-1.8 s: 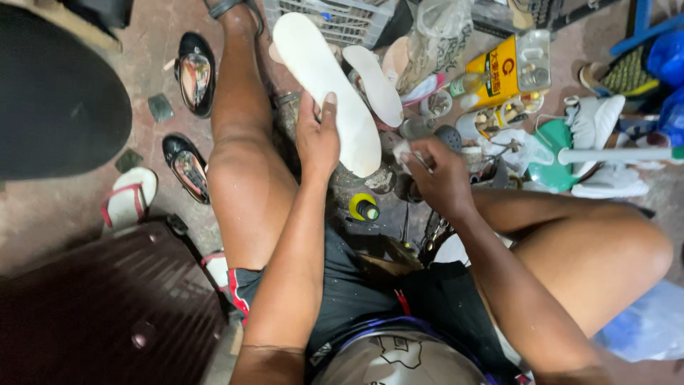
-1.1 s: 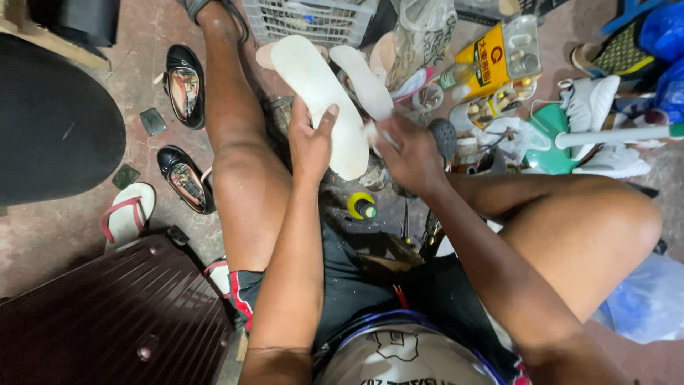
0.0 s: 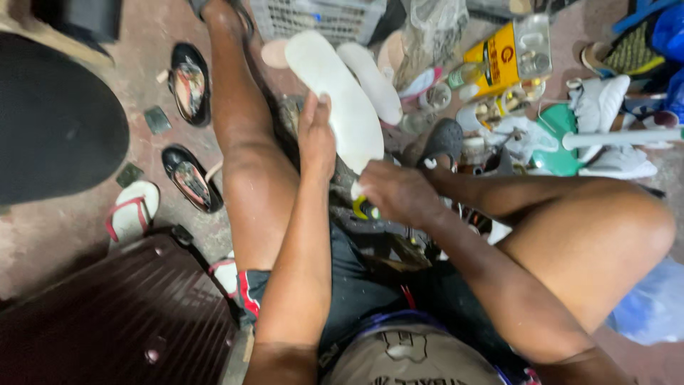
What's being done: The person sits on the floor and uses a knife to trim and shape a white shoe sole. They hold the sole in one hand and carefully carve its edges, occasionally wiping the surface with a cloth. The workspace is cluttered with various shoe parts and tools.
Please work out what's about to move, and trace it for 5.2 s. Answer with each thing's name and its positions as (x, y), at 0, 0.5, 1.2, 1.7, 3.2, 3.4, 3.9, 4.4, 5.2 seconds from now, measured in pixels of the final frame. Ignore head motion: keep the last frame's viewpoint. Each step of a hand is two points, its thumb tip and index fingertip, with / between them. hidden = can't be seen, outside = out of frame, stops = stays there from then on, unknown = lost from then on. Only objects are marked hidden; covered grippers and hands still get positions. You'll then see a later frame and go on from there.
white shoe sole: (341, 98) (335, 97) (333, 94) (333, 102) (341, 103) (344, 106) (325, 105) (337, 111) (336, 97)
small white wiping cloth: (358, 190) (340, 118) (362, 177) (379, 191) (338, 139) (347, 178) (370, 171) (380, 137) (333, 117)
left hand: (326, 99)/(325, 81) (316, 102)/(326, 91) (316, 96)/(321, 85) (319, 100)/(318, 96) (329, 104)/(340, 101) (326, 99)/(336, 96) (306, 97)/(313, 89) (317, 102)/(326, 94) (305, 107)/(330, 92)
right hand: (365, 188)/(363, 183) (336, 125)/(340, 113) (367, 179)/(367, 169) (381, 189)/(380, 180) (341, 145)/(346, 137) (354, 183)/(357, 176) (375, 176)/(374, 165) (377, 144)/(380, 133) (336, 120)/(336, 111)

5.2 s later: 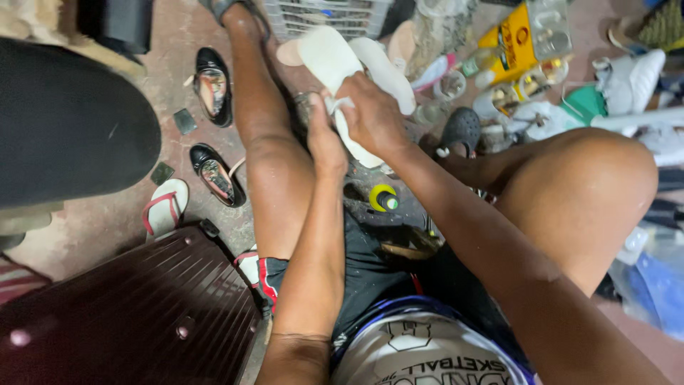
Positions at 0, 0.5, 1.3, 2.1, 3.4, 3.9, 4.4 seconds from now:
white shoe sole: (341, 86) (332, 71) (342, 96) (360, 124) (329, 107) (339, 103) (337, 105)
small white wiping cloth: (337, 104) (331, 83) hidden hidden hidden hidden hidden
thin metal knife: hidden hidden hidden (501, 188) (569, 195) (646, 172) (575, 158)
left hand: (311, 97)/(336, 82) (346, 108)/(336, 78) (351, 119)/(332, 92) (360, 132)/(344, 110) (331, 119)/(313, 106) (339, 116)/(320, 97) (338, 112)/(326, 97)
right hand: (340, 106)/(339, 97) (333, 89)/(330, 77) outside (482, 208)/(484, 204) (547, 200)/(534, 205) (642, 175)/(619, 184) outside

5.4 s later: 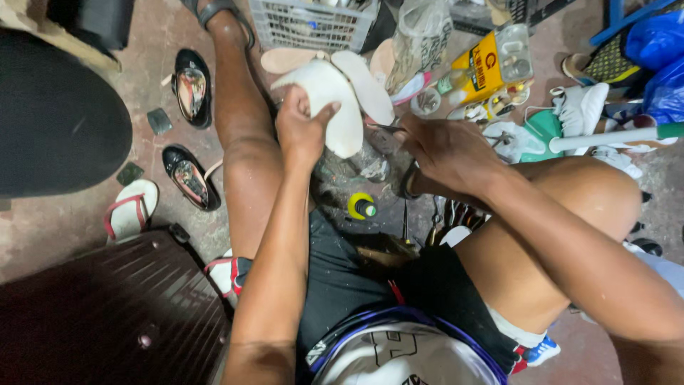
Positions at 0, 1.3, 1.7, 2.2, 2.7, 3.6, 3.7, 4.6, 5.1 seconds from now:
white shoe sole: (329, 98) (328, 85) (328, 84) (330, 85) (329, 85) (332, 91) (335, 98) (313, 79) (314, 83)
thin metal knife: (391, 128) (368, 134) (361, 124) (359, 138) (363, 127) (361, 136) (363, 128) (360, 123) (355, 129)
left hand: (334, 109)/(311, 104) (338, 101)/(324, 87) (339, 103)/(324, 88) (341, 104)/(327, 88) (337, 105)/(322, 88) (345, 109)/(334, 90) (345, 107)/(335, 89) (340, 105)/(320, 83) (337, 104)/(314, 80)
right hand: (408, 140)/(408, 125) (370, 139)/(376, 137) (372, 138)/(374, 135) (370, 146)/(378, 144) (373, 143)/(378, 139) (369, 142)/(377, 139) (370, 141)/(377, 140) (368, 137)/(374, 133) (363, 137)/(368, 130)

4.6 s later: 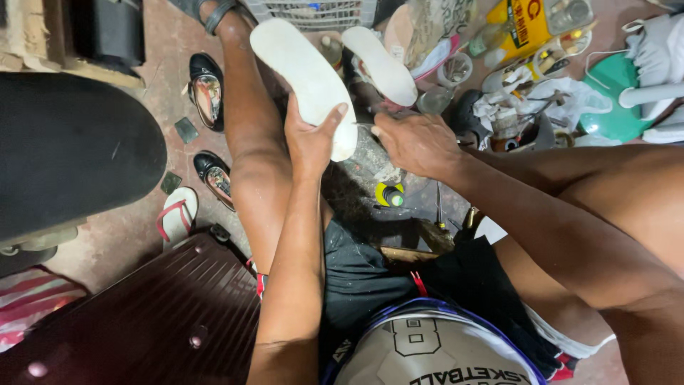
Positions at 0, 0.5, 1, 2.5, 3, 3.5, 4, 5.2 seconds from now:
white shoe sole: (312, 83) (313, 88) (318, 94) (348, 101) (349, 101) (348, 76) (351, 89) (351, 95)
thin metal knife: (368, 125) (362, 134) (363, 143) (368, 139) (367, 141) (364, 146) (372, 150) (369, 150)
left hand: (344, 107)/(320, 86) (341, 107)/(313, 84) (339, 108)/(312, 87) (343, 104)/(340, 96) (349, 112)/(340, 98) (352, 110)/(347, 97) (351, 111)/(346, 99) (358, 121)/(347, 102)
right hand: (378, 140)/(385, 133) (372, 142)/(377, 132) (374, 148)/(379, 139) (380, 148)/(383, 140) (379, 152)/(382, 142) (377, 153)/(381, 145) (382, 156)/(385, 148) (380, 159)/(383, 150)

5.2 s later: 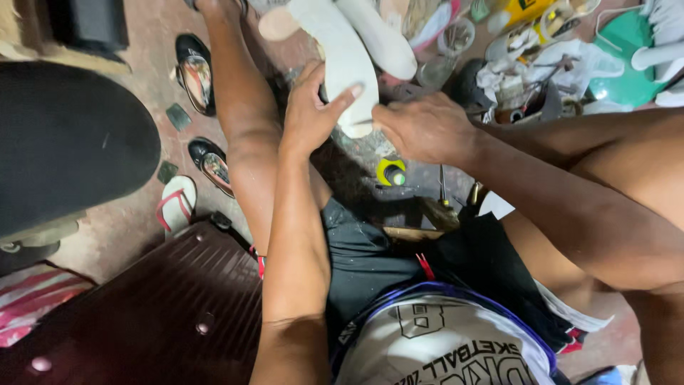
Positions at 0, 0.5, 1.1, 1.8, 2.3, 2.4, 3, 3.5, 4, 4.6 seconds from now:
white shoe sole: (347, 61) (371, 52) (372, 46) (368, 55) (369, 63) (370, 59) (366, 64) (373, 65) (351, 58) (344, 78)
thin metal knife: (369, 121) (359, 112) (362, 126) (353, 116) (348, 120) (351, 123) (357, 126) (359, 124) (373, 95) (366, 106)
left hand: (355, 90)/(343, 69) (363, 78)/(357, 61) (362, 78)/(358, 58) (362, 79)/(360, 64) (364, 81)/(360, 67) (365, 80)/(361, 66) (363, 82)/(364, 67) (363, 84)/(363, 66) (331, 67)/(339, 63) (320, 78)/(321, 64)
right hand: (381, 129)/(383, 120) (373, 120)/(380, 111) (376, 133)/(378, 123) (377, 115)/(370, 110) (376, 117)/(368, 111) (375, 118)/(370, 113) (379, 122)/(374, 116) (384, 126)/(382, 120) (386, 104)/(388, 98) (378, 114)/(384, 109)

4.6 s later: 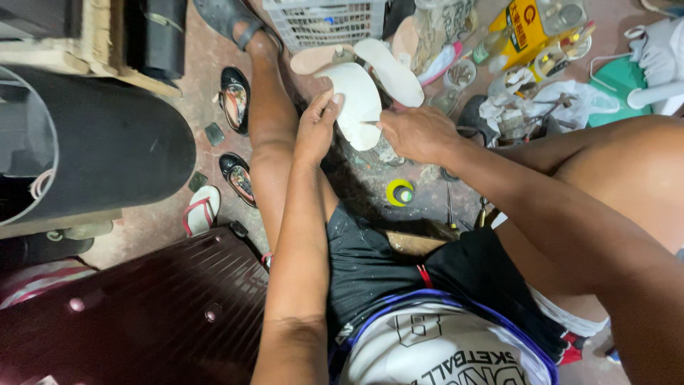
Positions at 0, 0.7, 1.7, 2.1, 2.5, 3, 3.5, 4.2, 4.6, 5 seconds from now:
white shoe sole: (357, 102) (363, 94) (362, 93) (362, 95) (363, 97) (365, 95) (364, 98) (364, 94) (362, 100) (340, 92)
thin metal knife: (373, 123) (366, 121) (357, 126) (358, 127) (357, 132) (355, 127) (356, 131) (355, 125) (356, 128) (367, 88)
left hand: (337, 100)/(338, 90) (354, 81)/(362, 76) (352, 87)/(359, 76) (354, 87)/(361, 78) (352, 88)/(359, 76) (356, 86)/(363, 75) (352, 86)/(358, 76) (355, 86)/(352, 78) (354, 88)/(354, 80) (329, 89)/(329, 87)
right hand: (383, 129)/(389, 127) (370, 129)/(381, 121) (359, 130)/(372, 124) (362, 131)/(377, 126) (363, 134)/(375, 128) (363, 132)/(374, 125) (364, 133)/(377, 126) (364, 129)/(373, 123) (366, 129)/(378, 125) (369, 114)/(384, 103)

